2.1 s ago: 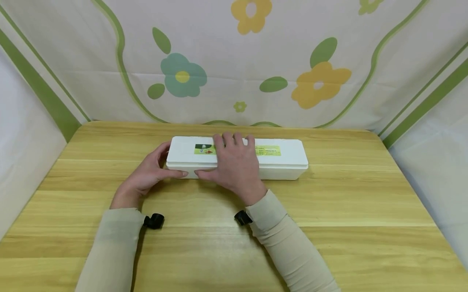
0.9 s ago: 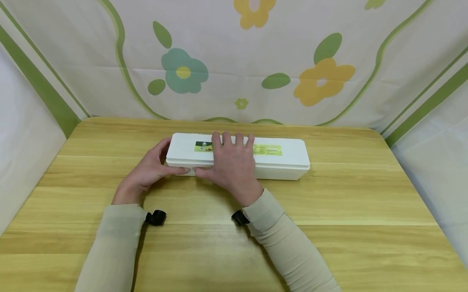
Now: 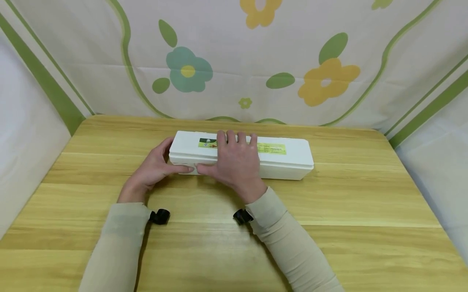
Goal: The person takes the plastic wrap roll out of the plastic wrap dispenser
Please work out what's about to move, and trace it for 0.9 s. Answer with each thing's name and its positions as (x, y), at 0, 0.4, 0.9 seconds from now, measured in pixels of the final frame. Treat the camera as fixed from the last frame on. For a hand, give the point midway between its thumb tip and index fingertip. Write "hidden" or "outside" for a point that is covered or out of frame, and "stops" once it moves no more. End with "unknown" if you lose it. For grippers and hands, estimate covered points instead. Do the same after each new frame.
right hand: (209, 152) (211, 152) (238, 154)

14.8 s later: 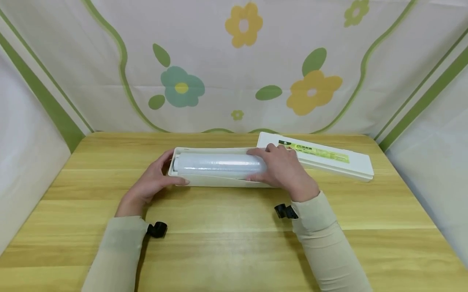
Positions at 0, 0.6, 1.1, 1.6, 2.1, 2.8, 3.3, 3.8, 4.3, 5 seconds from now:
plastic wrap roll: (238, 164) (237, 163) (237, 163) (238, 163) (238, 162) (238, 160) (242, 152) (243, 152) (247, 152) (251, 159)
right hand: (248, 166) (245, 165) (245, 165) (245, 165) (248, 166) (250, 163) (254, 153) (256, 152) (261, 153) (264, 157)

